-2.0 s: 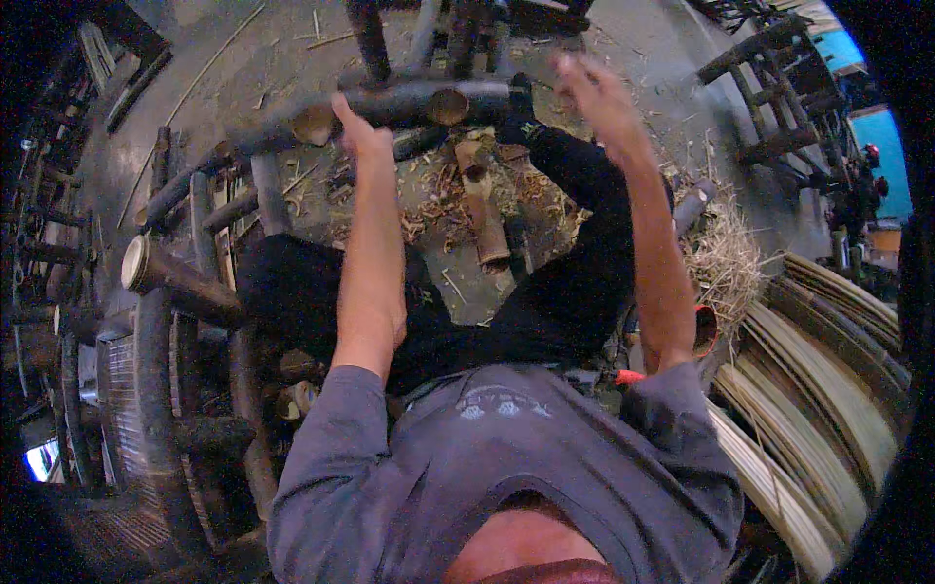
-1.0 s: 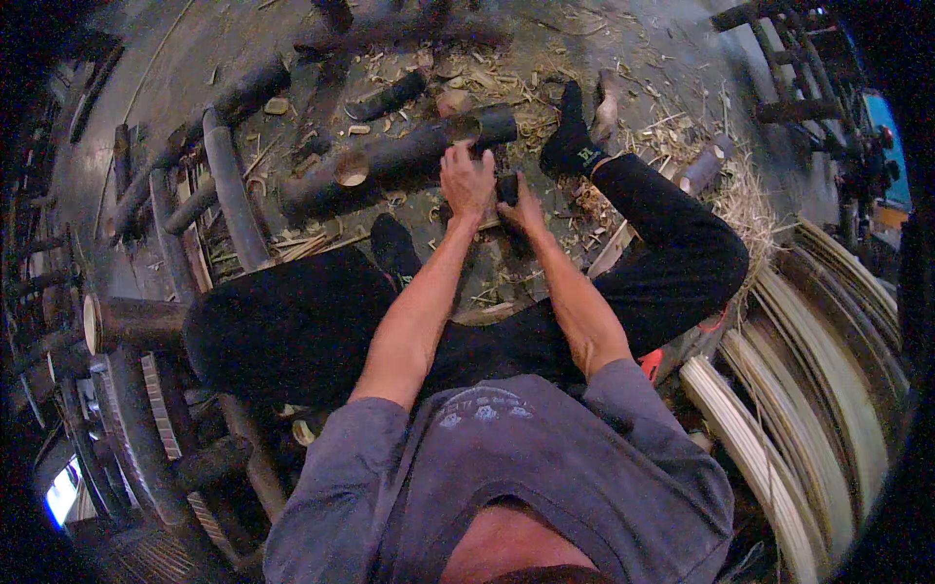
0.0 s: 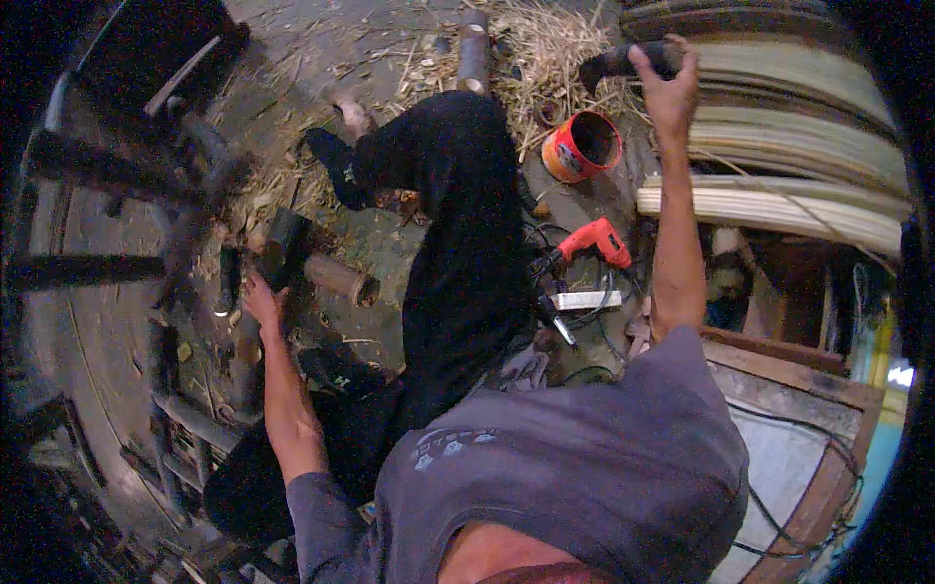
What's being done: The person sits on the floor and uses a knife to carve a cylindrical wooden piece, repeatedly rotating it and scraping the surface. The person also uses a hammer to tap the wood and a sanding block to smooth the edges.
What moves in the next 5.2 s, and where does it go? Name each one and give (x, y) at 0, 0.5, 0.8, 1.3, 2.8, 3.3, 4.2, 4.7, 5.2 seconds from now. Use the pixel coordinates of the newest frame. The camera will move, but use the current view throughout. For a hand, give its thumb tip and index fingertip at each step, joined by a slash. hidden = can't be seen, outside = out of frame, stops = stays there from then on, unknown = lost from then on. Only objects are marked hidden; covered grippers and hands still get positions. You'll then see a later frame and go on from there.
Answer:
dark bamboo pole with two round holes: (263, 299) (256, 298) (266, 297) (274, 293) (255, 317) stops
carving knife with thick black handle: (636, 61) (586, 137) (610, 130) (560, 75) (304, 229) (330, 258) (330, 237) (326, 290) (323, 284)
left hand: (288, 291)/(252, 267) (281, 297)/(249, 279) (285, 291)/(255, 275) (297, 266)/(271, 248) (275, 229)/(306, 219) (307, 224)/(330, 247) (279, 240)/(310, 238) (297, 265)/(303, 283) (286, 268)/(309, 275)
right hand: (634, 54)/(668, 44) (575, 122)/(593, 108) (612, 108)/(635, 98) (622, 27)/(575, 8) (312, 238)/(297, 226) (314, 264)/(308, 238) (326, 251)/(299, 242) (308, 301)/(294, 275) (311, 300)/(286, 276)

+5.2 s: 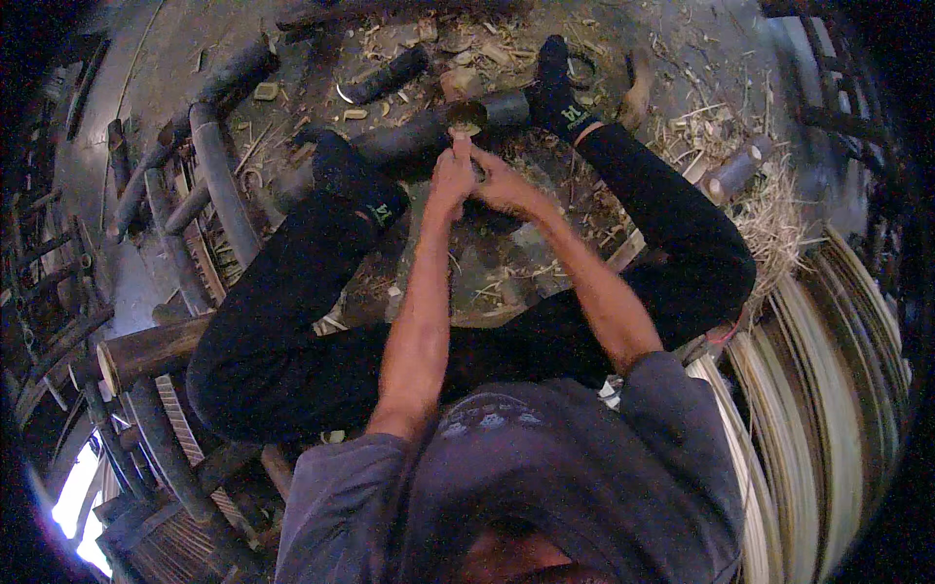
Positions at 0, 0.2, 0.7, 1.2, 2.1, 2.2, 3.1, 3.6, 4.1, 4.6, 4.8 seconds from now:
carving knife with thick black handle: (482, 182) (452, 178) (422, 188) (412, 157) (461, 180) (435, 175) (607, 98) (419, 44) (454, 58) (465, 65) (477, 63)
left hand: (467, 132)/(469, 152) (461, 130)/(452, 154) (460, 123)/(443, 142) (450, 110)/(434, 125) (479, 138)/(447, 153) (448, 119)/(420, 128) (462, 129)/(441, 97) (358, 26)/(389, 27) (423, 17)/(443, 11) (402, 13)/(415, 20) outside/(438, 5)
right hand: (461, 184)/(459, 138) (438, 182)/(452, 132) (418, 149)/(449, 116) (401, 128)/(433, 116) (446, 157)/(462, 118) (420, 138)/(459, 113) (605, 115)/(628, 50) (415, 12)/(412, 29) (439, 20)/(461, 33) (426, 26)/(437, 34) (452, 7)/(465, 20)

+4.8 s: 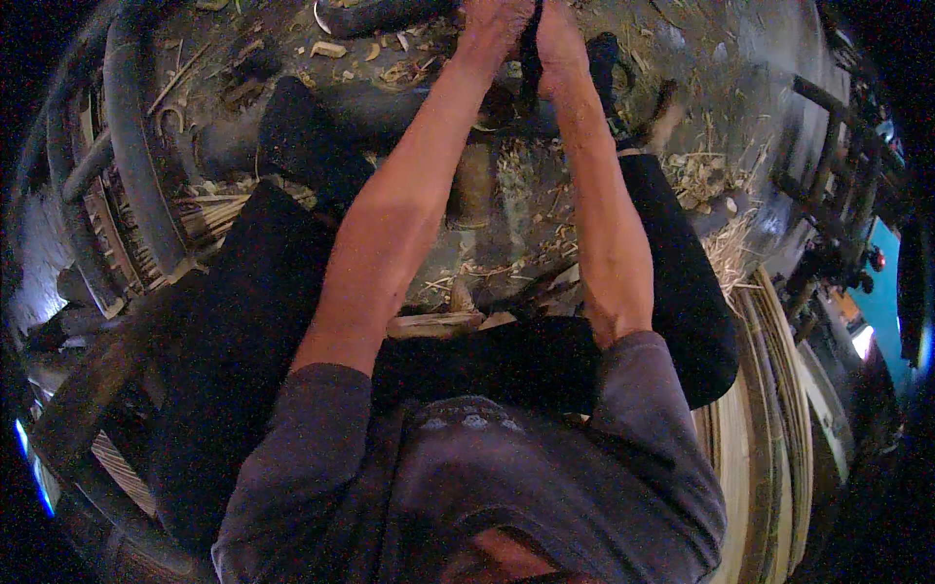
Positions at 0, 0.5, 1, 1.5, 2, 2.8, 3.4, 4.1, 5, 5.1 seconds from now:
carving knife with thick black handle: (530, 41) (616, 76) (595, 64) (500, 76) (460, 68) (619, 99) (441, 77) (590, 88) (564, 12) (674, 99)
left hand: outside (668, 62)/(651, 55) outside outside (380, 6)/outside (659, 74)/(634, 63) (356, 20)/(358, 16) (623, 74)/(632, 55) (432, 24)/(421, 21) (483, 55)/(463, 48)
right hand: outside (651, 76)/(635, 54) outside outside (403, 26)/(399, 15) (631, 81)/(606, 46) (389, 37)/(369, 46) (613, 67)/(612, 64) outside (617, 28)/(584, 27)

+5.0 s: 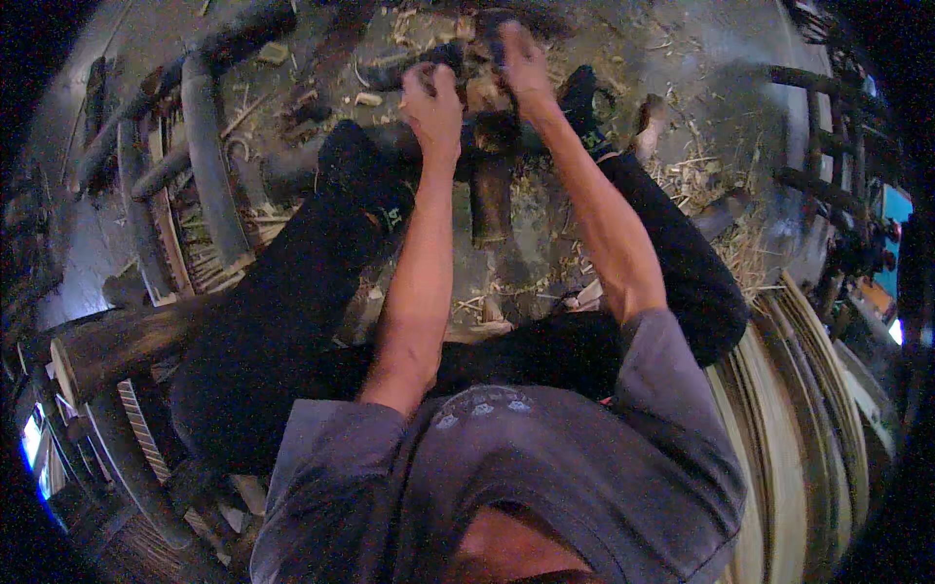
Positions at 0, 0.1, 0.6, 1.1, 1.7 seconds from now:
dark bamboo pole with two round holes: (402, 146) (402, 146) (446, 133) (392, 148) hidden
carving knife with thick black handle: (497, 41) (569, 67) (554, 230) (544, 264) (544, 264)
left hand: (439, 75)/(432, 74) (480, 95)/(466, 93) (439, 106)/(438, 111) (333, 136)/(358, 133) unknown
right hand: (496, 39)/(488, 42) (567, 51)/(547, 58) (524, 174)/(547, 165) (532, 119)/(525, 134) unknown

